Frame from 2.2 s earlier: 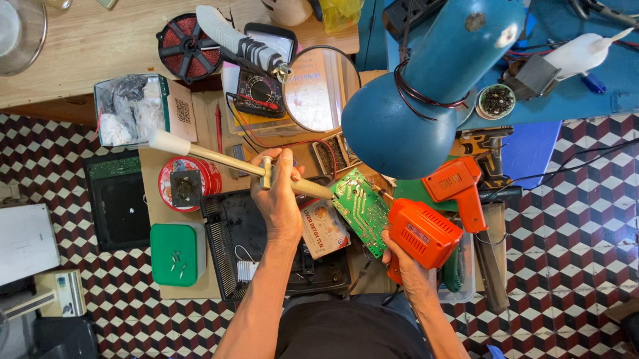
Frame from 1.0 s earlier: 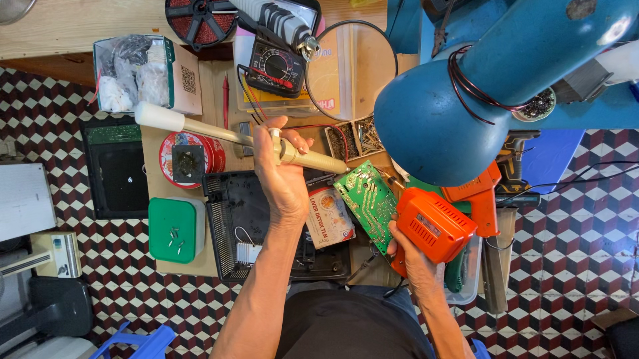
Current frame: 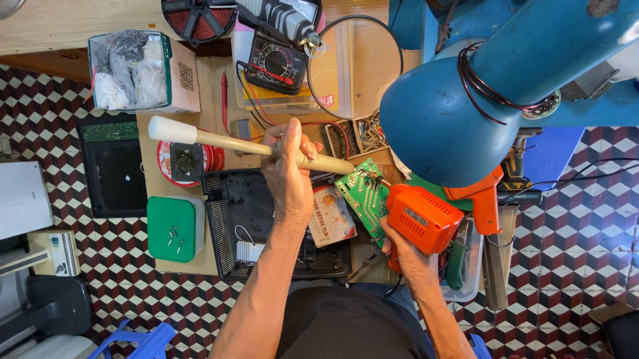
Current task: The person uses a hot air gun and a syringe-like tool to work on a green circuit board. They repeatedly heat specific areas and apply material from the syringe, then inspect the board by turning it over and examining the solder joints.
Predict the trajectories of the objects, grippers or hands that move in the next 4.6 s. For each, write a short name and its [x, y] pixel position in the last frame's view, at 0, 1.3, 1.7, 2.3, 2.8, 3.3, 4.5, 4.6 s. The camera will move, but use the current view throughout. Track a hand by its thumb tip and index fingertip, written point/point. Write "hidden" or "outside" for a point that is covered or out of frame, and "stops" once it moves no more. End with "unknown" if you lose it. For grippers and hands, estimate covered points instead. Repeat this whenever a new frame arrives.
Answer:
orange soldering gun with green label: [421, 220] [420, 221] [420, 221] [421, 221] [423, 222] [421, 221] [582, 199] [578, 190]
right hand: [383, 223]/[386, 221] [383, 224]/[385, 224] [382, 222]/[384, 224] [384, 224]/[387, 222] [385, 225]/[386, 225] [385, 224]/[388, 225] [536, 182]/[527, 181] [533, 173]/[522, 179]

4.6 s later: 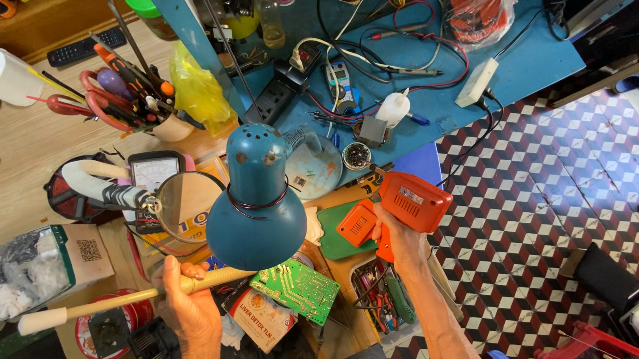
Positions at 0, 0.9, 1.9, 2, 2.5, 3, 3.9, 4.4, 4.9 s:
beige desoldering pump with white cap: [143, 295] [146, 291] [145, 296] [145, 295] [146, 295] [140, 293] [145, 268] stops
orange soldering gun with green label: [411, 204] [404, 228] [330, 273] stops
left hand: [169, 262]/[176, 267] [173, 259]/[175, 265] [174, 262]/[178, 267] [173, 262]/[178, 267] [175, 261]/[179, 267] [167, 259]/[173, 265] [172, 241]/[183, 250] stops
right hand: [377, 206]/[377, 212] [364, 238]/[364, 230] [303, 292]/[309, 293] stops

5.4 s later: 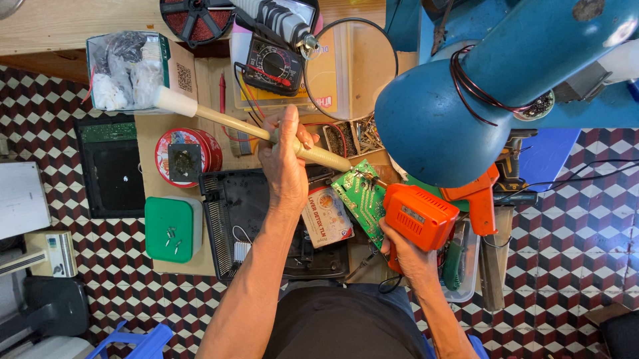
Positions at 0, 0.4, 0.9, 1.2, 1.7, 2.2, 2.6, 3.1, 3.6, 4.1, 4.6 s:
beige desoldering pump with white cap: [255, 131] [253, 130] [256, 132] [258, 132] [269, 118] [276, 115] [211, 125] [246, 170] [257, 186] [257, 183] [264, 185]
orange soldering gun with green label: [417, 219] [419, 220] [417, 219] [418, 220] [418, 219] [421, 219] [484, 249] [541, 278] [613, 195] [600, 185] [595, 187]
left hand: [292, 115]/[292, 129] [290, 115]/[290, 130] [294, 117]/[293, 132] [294, 116]/[295, 131] [302, 105]/[307, 123] [312, 105]/[311, 118] [251, 109]/[258, 120] [265, 170]/[252, 159] [274, 180]/[260, 173] [265, 170]/[262, 167] [272, 159]/[270, 162]
right hand: [383, 222]/[385, 225] [385, 224]/[384, 227] [384, 224]/[384, 227] [384, 224]/[384, 227] [384, 224]/[384, 227] [385, 224]/[385, 223] [437, 240]/[435, 231] [498, 260]/[508, 259] [558, 176]/[556, 175] [548, 171]/[548, 170] [542, 169]/[540, 171]

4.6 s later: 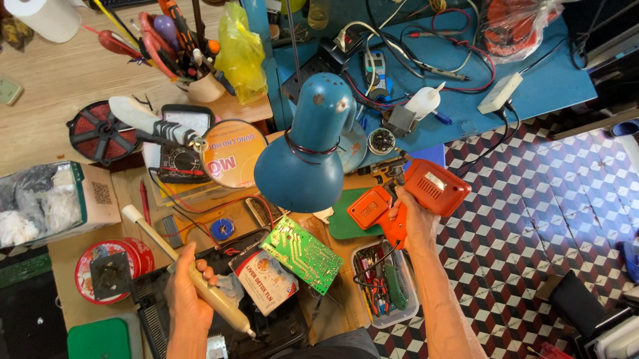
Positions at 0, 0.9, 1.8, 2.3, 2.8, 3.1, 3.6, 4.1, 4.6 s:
beige desoldering pump with white cap: [189, 271] [306, 314] [316, 336] [280, 331] [153, 258] [165, 235] [165, 241] stops
orange soldering gun with green label: [433, 189] [403, 271] [384, 310] [410, 290] [350, 257] [346, 255] [342, 253] stops
left hand: [191, 244]/[191, 248] [300, 308]/[295, 305] [335, 350]/[333, 325] [289, 337]/[278, 318] [192, 235]/[196, 230] [206, 216]/[206, 219] [210, 217]/[205, 222] stops
right hand: [399, 188]/[400, 189] [355, 281]/[360, 253] [340, 312]/[340, 297] [366, 294]/[365, 267] [320, 271]/[323, 265] [319, 268]/[322, 268] [316, 266]/[319, 270] stops

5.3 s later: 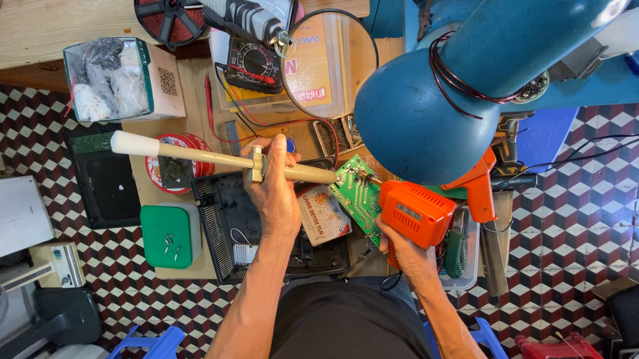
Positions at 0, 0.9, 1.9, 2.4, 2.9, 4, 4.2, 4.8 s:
left hand: [280, 144]/[273, 145] [278, 142]/[272, 145] [275, 144]/[268, 145] [260, 139]/[269, 139] [274, 137]/[272, 140] stops

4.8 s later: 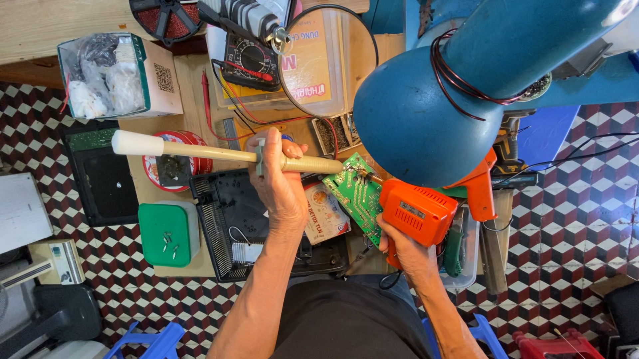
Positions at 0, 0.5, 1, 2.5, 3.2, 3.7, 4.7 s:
beige desoldering pump with white cap: [229, 155] [229, 154] [234, 154] [272, 88] [164, 185] [264, 179] [311, 251]
orange soldering gun with green label: [416, 213] [416, 214] [416, 213] [417, 212] [516, 260] [592, 179] [618, 254]
left hand: [273, 136]/[273, 137] [273, 135]/[274, 138] [285, 134]/[277, 138] [322, 91]/[319, 108] [211, 185]/[189, 172] [272, 207]/[253, 182] [312, 269]/[306, 227]
right hand: [381, 219]/[381, 217] [381, 219]/[381, 219] [381, 219]/[381, 217] [384, 218]/[382, 220] [465, 245]/[462, 237] [533, 173]/[529, 176] [541, 232]/[545, 209]

